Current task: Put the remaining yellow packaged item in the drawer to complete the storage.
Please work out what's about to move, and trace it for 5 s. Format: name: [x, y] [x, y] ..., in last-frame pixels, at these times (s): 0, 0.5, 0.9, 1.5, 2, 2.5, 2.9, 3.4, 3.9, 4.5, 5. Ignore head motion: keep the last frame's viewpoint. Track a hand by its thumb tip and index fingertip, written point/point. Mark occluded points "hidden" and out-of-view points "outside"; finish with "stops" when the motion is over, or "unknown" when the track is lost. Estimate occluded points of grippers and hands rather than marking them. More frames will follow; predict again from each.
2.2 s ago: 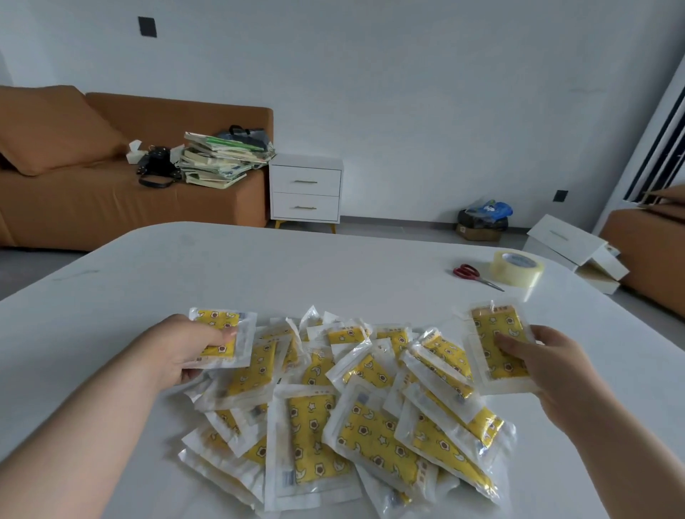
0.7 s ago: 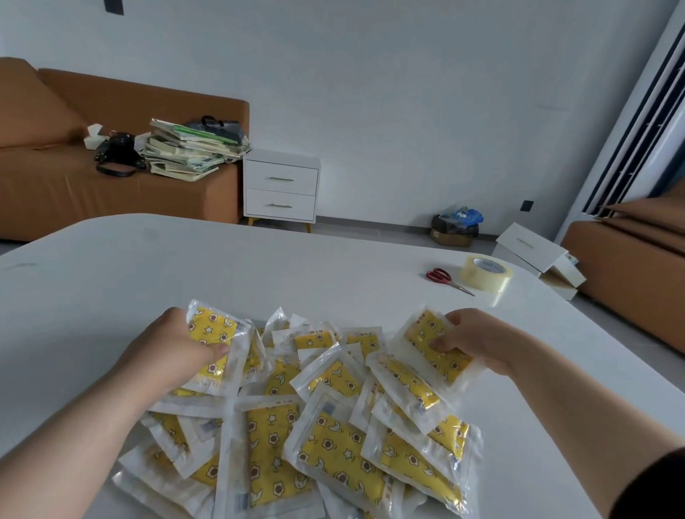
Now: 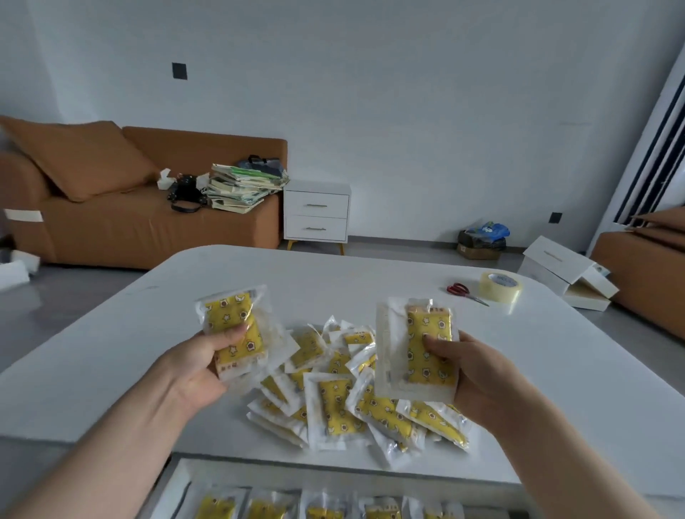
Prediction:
bunch of yellow packets: [238, 334] [157, 422] outside outside outside outside outside outside outside outside outside
bunch of yellow packets: [422, 349] [365, 457] [311, 516] outside outside outside outside outside outside outside outside
left hand: [249, 327]/[254, 320] [151, 417]/[177, 388] outside/[179, 501] outside outside outside outside outside outside outside [290, 473]/[288, 471]
right hand: [422, 345]/[413, 333] [367, 455]/[360, 452] [318, 516]/[304, 487] outside outside outside outside outside outside outside [319, 510]/[311, 471]

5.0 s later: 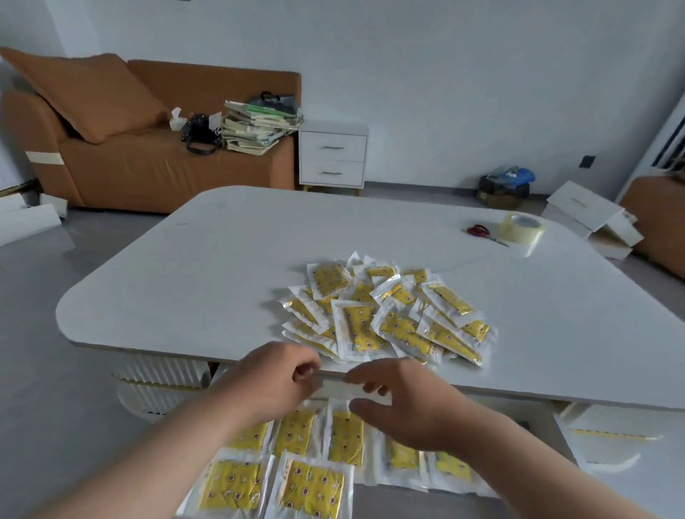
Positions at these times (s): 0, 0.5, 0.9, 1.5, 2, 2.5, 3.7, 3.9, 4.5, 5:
bunch of yellow packets: [330, 278] [330, 278] [328, 283] [313, 279] [309, 260] [302, 277] [352, 312] [355, 315] [331, 313] [325, 296]
bunch of yellow packets: [451, 299] [451, 299] [442, 298] [467, 290] [472, 308] [467, 321] [472, 304] [467, 316] [474, 308] [465, 309]
left hand: [322, 378]/[320, 376] [333, 286]/[319, 285] [332, 267]/[309, 283] [324, 279]/[299, 267] [316, 252]/[307, 247] [305, 268]/[297, 263] [355, 313]/[330, 301] [350, 319]/[331, 301] [328, 312]/[328, 306] [319, 291]/[320, 281]
right hand: [350, 402]/[341, 376] [462, 308]/[459, 300] [445, 297]/[458, 296] [458, 291]/[478, 286] [466, 312]/[468, 311] [463, 324]/[471, 317] [464, 307]/[465, 299] [459, 318]/[460, 313] [474, 308]/[471, 306] [469, 312]/[460, 304]

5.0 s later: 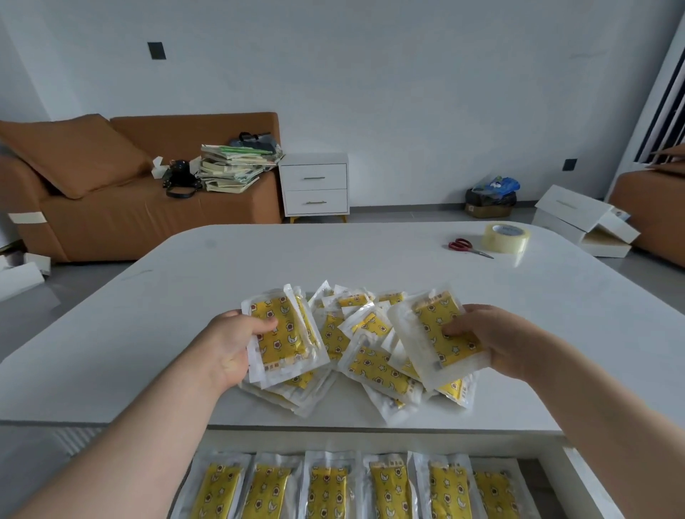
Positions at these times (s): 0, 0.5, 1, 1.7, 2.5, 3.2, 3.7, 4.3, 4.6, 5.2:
bunch of yellow packets: [285, 334] [359, 499] outside outside outside outside outside outside hidden hidden
bunch of yellow packets: [443, 333] [480, 494] outside outside outside outside outside outside hidden hidden
left hand: [277, 329]/[280, 317] [338, 447]/[347, 426] outside outside outside outside outside [339, 379]/[342, 379] [276, 323]/[278, 321] [303, 353]/[315, 324]
right hand: [448, 337]/[438, 327] [467, 458]/[453, 438] outside/[444, 516] outside outside outside outside [438, 382]/[427, 360] [427, 360]/[428, 331] [429, 365]/[435, 346]

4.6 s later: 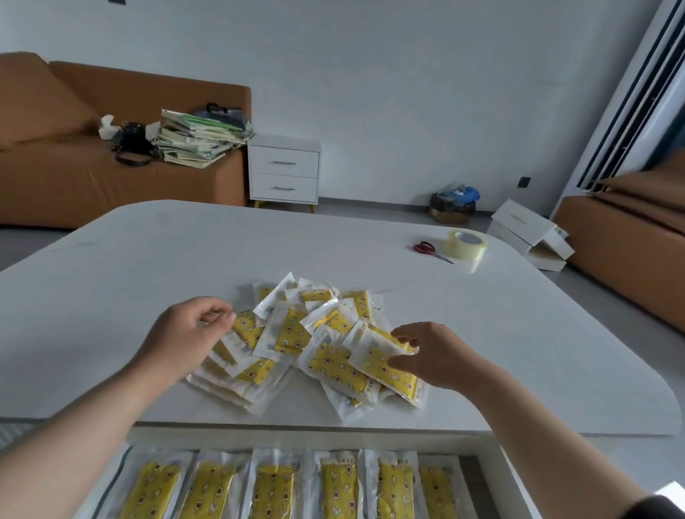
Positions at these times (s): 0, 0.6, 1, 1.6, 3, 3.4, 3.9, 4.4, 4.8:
bunch of yellow packets: [337, 367] [337, 367] [337, 367] [354, 374] [334, 342] [360, 366] [343, 367] [345, 324] [262, 407]
bunch of yellow packets: [387, 367] [397, 363] [414, 333] [408, 355] [427, 343] [428, 343] [427, 344] [434, 328] [409, 382]
left hand: [234, 315]/[238, 313] [261, 348]/[276, 318] [338, 331]/[302, 325] [362, 388]/[359, 345] [348, 355]/[359, 328] [354, 367]/[365, 352] [355, 379]/[365, 353] [365, 319]/[363, 309] [252, 394]/[284, 371]
right hand: [388, 361]/[391, 332] [388, 365]/[396, 347] [406, 330]/[405, 321] [398, 350]/[404, 340] [425, 336]/[419, 330] [422, 337]/[417, 330] [423, 335]/[418, 330] [432, 319]/[424, 315] [415, 376]/[397, 371]

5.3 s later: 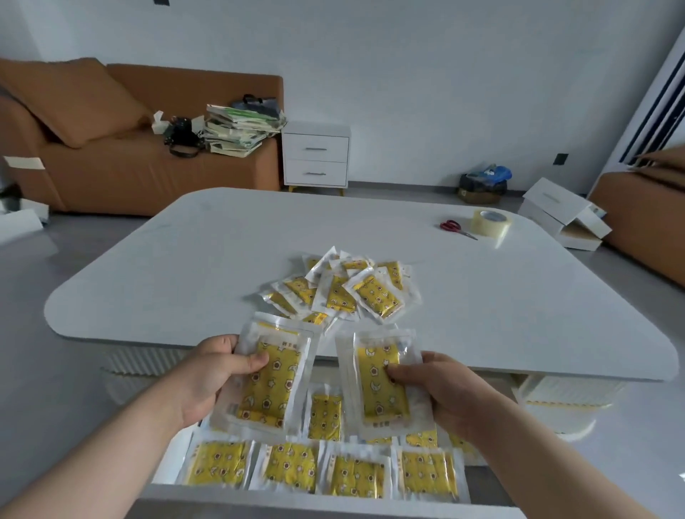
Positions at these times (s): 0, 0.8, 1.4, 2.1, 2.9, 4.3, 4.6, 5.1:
bunch of yellow packets: [269, 380] [214, 458] [208, 470] [208, 471] [210, 471] [219, 470] [219, 470] hidden
bunch of yellow packets: [382, 380] [335, 414] [343, 420] [351, 413] [293, 471] [287, 477] [287, 477] hidden
left hand: [269, 364]/[271, 356] [233, 451]/[234, 440] [227, 464]/[230, 445] [226, 465]/[228, 446] [226, 453]/[242, 431] [195, 466]/[254, 428] [209, 471]/[255, 421] [293, 328]/[292, 331]
right hand: [387, 378]/[381, 374] [334, 412]/[338, 400] [342, 415]/[345, 403] [350, 408]/[351, 396] [284, 467]/[288, 440] [302, 487]/[257, 459] [297, 484]/[259, 443] [366, 334]/[360, 327]

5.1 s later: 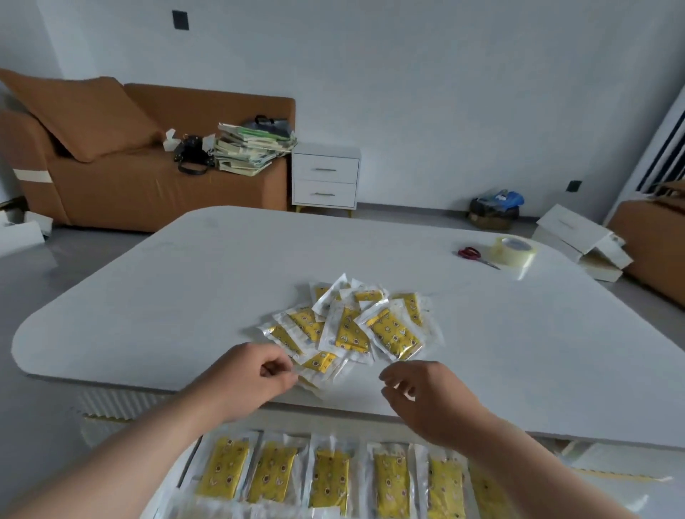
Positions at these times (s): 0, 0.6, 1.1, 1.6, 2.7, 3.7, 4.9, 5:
bunch of yellow packets: [350, 330] [350, 330] [355, 327] [340, 305] [387, 319] [324, 282] [341, 276] [338, 273]
bunch of yellow packets: [392, 333] [392, 333] [409, 328] [454, 308] [466, 309] [408, 316] [473, 320] [473, 317]
left hand: [297, 378]/[295, 381] [348, 313]/[338, 312] [364, 336]/[336, 314] [347, 312]/[330, 299] [390, 321]/[375, 317] [328, 286]/[325, 279] [342, 281]/[343, 268] [340, 279]/[342, 267]
right hand: [384, 387]/[375, 377] [382, 331]/[404, 328] [397, 333]/[415, 322] [446, 310]/[450, 307] [457, 308]/[461, 308] [410, 314]/[423, 312] [486, 325]/[478, 314] [487, 323]/[478, 313]

